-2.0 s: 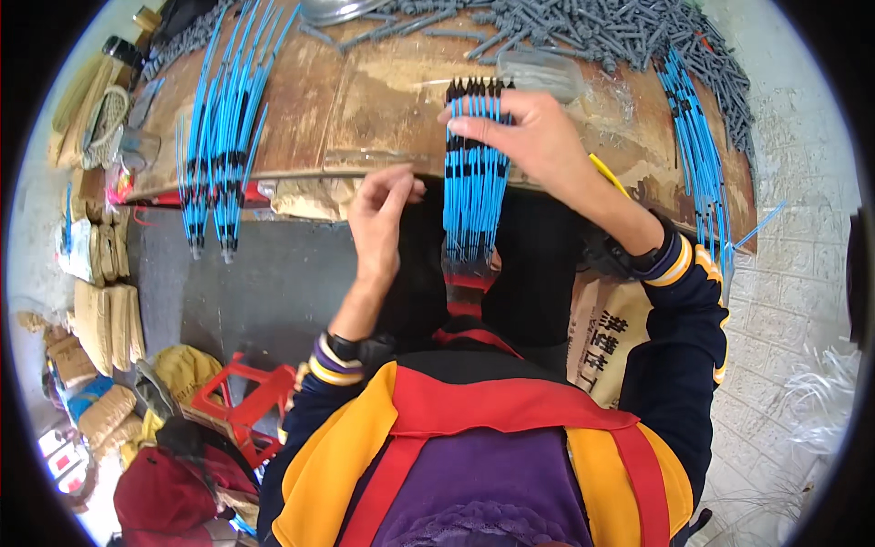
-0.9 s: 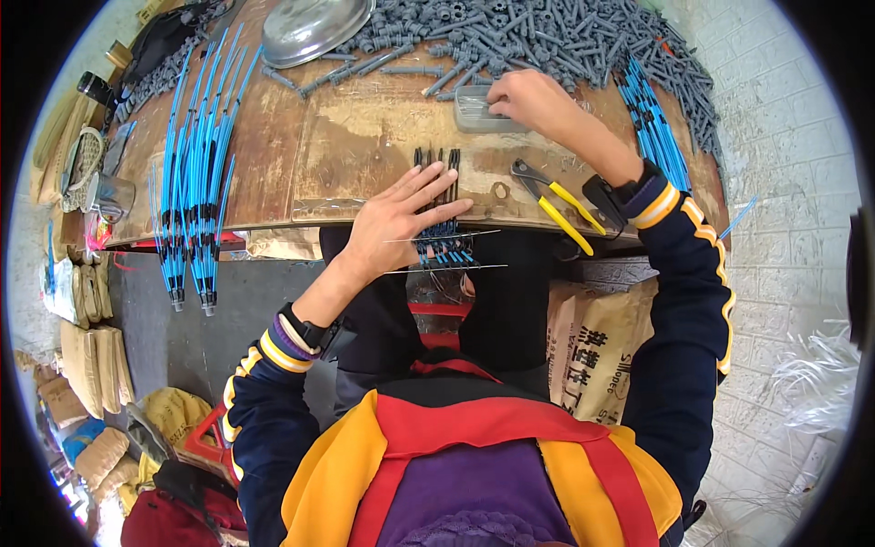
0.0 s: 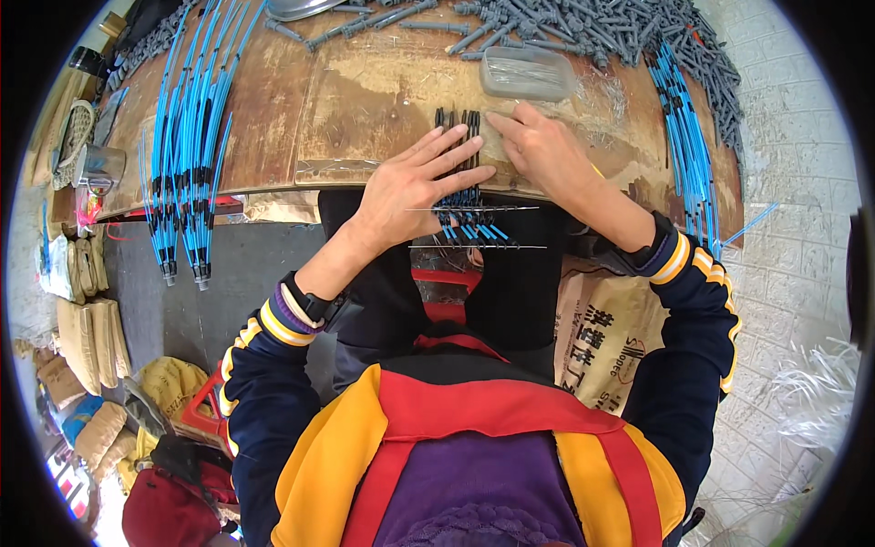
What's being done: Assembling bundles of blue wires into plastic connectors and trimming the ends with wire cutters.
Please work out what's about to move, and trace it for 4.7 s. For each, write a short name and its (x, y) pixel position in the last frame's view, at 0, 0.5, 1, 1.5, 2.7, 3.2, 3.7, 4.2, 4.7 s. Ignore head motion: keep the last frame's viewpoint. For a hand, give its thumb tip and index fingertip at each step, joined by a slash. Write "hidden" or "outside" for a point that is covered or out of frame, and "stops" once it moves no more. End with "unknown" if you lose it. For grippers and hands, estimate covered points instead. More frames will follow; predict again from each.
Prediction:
bundle of blue rods with black tips: (461, 200) (449, 193) (449, 194) (449, 194) (450, 191) (451, 186) (449, 183) (449, 188) (483, 211)
left hand: (435, 207)/(492, 167) (432, 212)/(480, 165) (437, 211)/(478, 166) (440, 212)/(478, 166) (434, 202)/(486, 155) (442, 206)/(480, 161) (446, 206)/(485, 163) (449, 205)/(476, 161) (493, 241)/(500, 209)
right hand: (512, 140)/(494, 117) (496, 129)/(476, 108) (490, 125)/(484, 114) (492, 120)/(486, 109) (472, 115)/(448, 100) (468, 119)/(446, 103) (496, 116)/(488, 99) (427, 235)/(414, 183) (471, 211)/(463, 186)

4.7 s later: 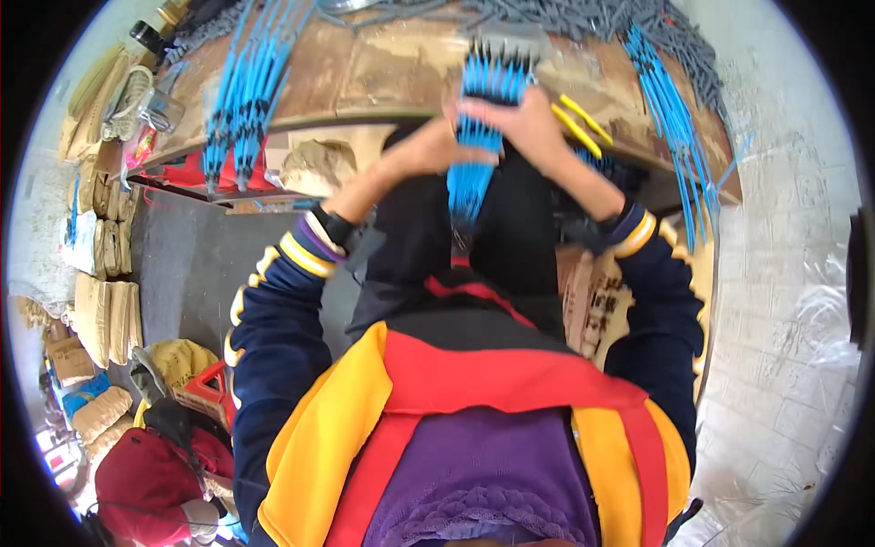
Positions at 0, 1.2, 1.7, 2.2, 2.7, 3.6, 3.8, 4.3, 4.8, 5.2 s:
bundle of blue rods with black tips: (483, 130) (481, 142) (478, 138) (475, 137) (474, 136) (470, 141) (466, 142) (468, 139) (464, 138) (459, 137)
gray plastic connector: hidden (436, 44) (450, 65) (452, 66) (451, 64) stops
left hand: (495, 166)/(500, 144) (443, 50)/(438, 39) (438, 69)/(445, 54) (438, 68)/(447, 59) (451, 79)/(446, 57) (449, 76)/(444, 58) (449, 76)/(440, 58) (446, 76)/(442, 61) (442, 69)/(444, 57) (428, 74)/(440, 64)
right hand: (468, 110)/(463, 100) (463, 136)/(458, 125) (463, 119)/(458, 112) (462, 117)/(456, 107) (459, 117)/(453, 110) (471, 120)/(479, 111) (465, 118)/(477, 110) (469, 112)/(473, 109) (466, 109)/(464, 107) (460, 109)/(455, 115)

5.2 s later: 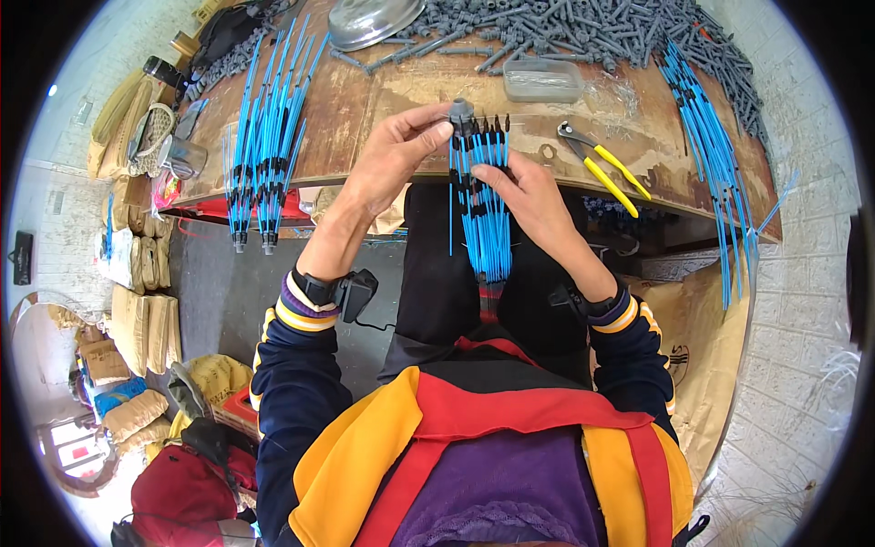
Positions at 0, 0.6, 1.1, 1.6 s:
bundle of blue rods with black tips: (481, 197) (477, 195) (472, 216) (465, 219)
gray plastic connector: (461, 112) (450, 115) (443, 149) (429, 142)
thin metal wire: hidden hidden (485, 149) (470, 140)
left hand: (443, 128)/(456, 111) (432, 127)/(456, 109) (432, 144)/(456, 126) (442, 157)/(437, 130)
right hand: (481, 167)/(476, 169) (473, 164)/(467, 170) (466, 200)/(462, 203) (455, 196)/(458, 196)

